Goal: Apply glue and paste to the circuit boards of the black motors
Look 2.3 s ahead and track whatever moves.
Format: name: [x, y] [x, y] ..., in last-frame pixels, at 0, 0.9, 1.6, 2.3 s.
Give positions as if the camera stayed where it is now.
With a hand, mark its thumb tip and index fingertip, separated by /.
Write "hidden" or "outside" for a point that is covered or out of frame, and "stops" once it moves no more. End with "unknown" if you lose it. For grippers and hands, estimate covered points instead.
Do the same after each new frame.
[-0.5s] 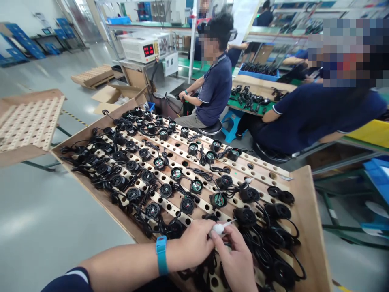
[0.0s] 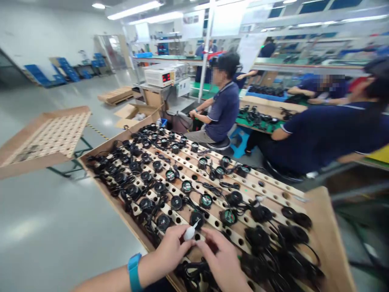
small squeezed white glue tube: [190, 233] [308, 227] [282, 221] [281, 222]
left hand: [194, 242]/[194, 240] [166, 230]/[166, 219] stops
right hand: [202, 242]/[202, 233] [303, 223]/[302, 229] [280, 216]/[281, 221] [281, 218]/[280, 221]

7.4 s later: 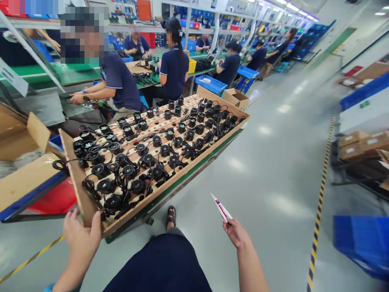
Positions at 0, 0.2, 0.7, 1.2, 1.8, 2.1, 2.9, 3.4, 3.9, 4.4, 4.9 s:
white glue tube with red and blue label: [222, 210] [226, 216] [238, 185] [245, 141] [245, 118] [232, 109] [218, 102] [212, 107] stops
right hand: [224, 217]/[228, 216] [230, 226]/[230, 223] [255, 197]/[247, 195] [265, 150]/[261, 150] [242, 117]/[239, 118] [233, 105]/[228, 110] [216, 104]/[214, 104] [211, 111]/[209, 109] stops

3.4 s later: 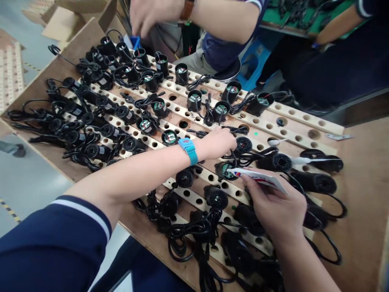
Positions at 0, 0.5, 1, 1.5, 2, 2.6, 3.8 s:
white glue tube with red and blue label: [260, 178] [253, 173] [251, 171] [252, 172] [250, 172] [247, 171] [234, 166]
left hand: [228, 149]/[227, 153] [227, 147]/[227, 148] [223, 146]/[224, 148] [221, 146]/[223, 150] [210, 167]/[215, 169] [224, 156]/[231, 158] [221, 152]/[227, 158]
right hand: [244, 177]/[246, 170] [239, 172]/[239, 168] [239, 170]/[238, 164] [239, 170]/[239, 164] unknown

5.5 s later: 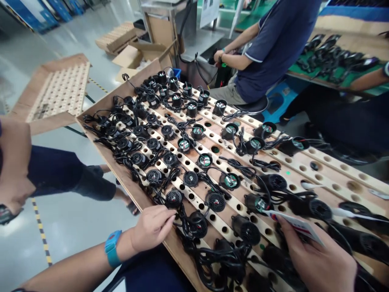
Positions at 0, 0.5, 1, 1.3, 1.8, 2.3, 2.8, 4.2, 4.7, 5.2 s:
white glue tube with red and blue label: [296, 225] [295, 208] [294, 188] [234, 138] [212, 123] [209, 118] [208, 121] [204, 118] [206, 121] [210, 121]
left hand: [171, 218]/[177, 214] [166, 204]/[173, 202] [185, 128]/[188, 126] [193, 127]/[194, 130] [202, 122]/[203, 126] stops

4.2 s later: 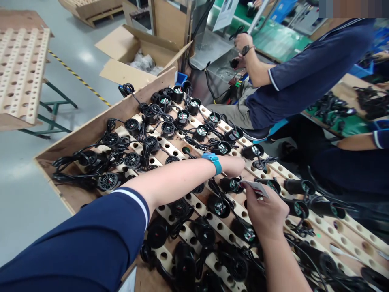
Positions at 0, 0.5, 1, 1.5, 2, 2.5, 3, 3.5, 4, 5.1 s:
white glue tube with red and blue label: [255, 187] [256, 191] [267, 198] [261, 197] [279, 211] outside outside outside [302, 187] [273, 165]
right hand: [247, 183]/[247, 184] [248, 187]/[249, 187] [255, 192]/[257, 194] [251, 192]/[252, 192] [265, 203]/[265, 207] outside outside outside [293, 181]/[286, 185] [266, 161]/[263, 167]

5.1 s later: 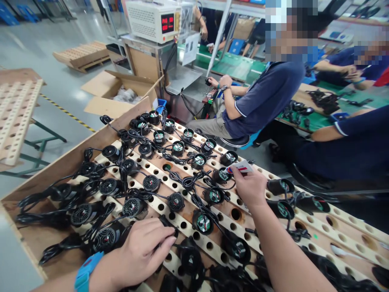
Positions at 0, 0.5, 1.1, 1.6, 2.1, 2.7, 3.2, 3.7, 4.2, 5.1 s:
white glue tube with red and blue label: [240, 168] [240, 169] [244, 172] [237, 171] [241, 173] [246, 173] [245, 178] [286, 185] [306, 203] [270, 188]
left hand: [168, 238]/[176, 234] [169, 239]/[176, 235] [169, 239]/[176, 236] [169, 240]/[176, 236] [168, 241]/[176, 238] [170, 241]/[176, 238] [170, 246]/[175, 241] [172, 244]/[178, 244] [171, 247]/[178, 246] [170, 245]/[177, 243]
right hand: [233, 166]/[234, 172] [234, 166]/[235, 172] [236, 170]/[238, 174] [231, 167]/[231, 170] [236, 171]/[235, 175] [241, 171]/[242, 176] [241, 173]/[240, 178] [278, 178]/[277, 185] [294, 194]/[292, 203] [266, 184]/[263, 187]

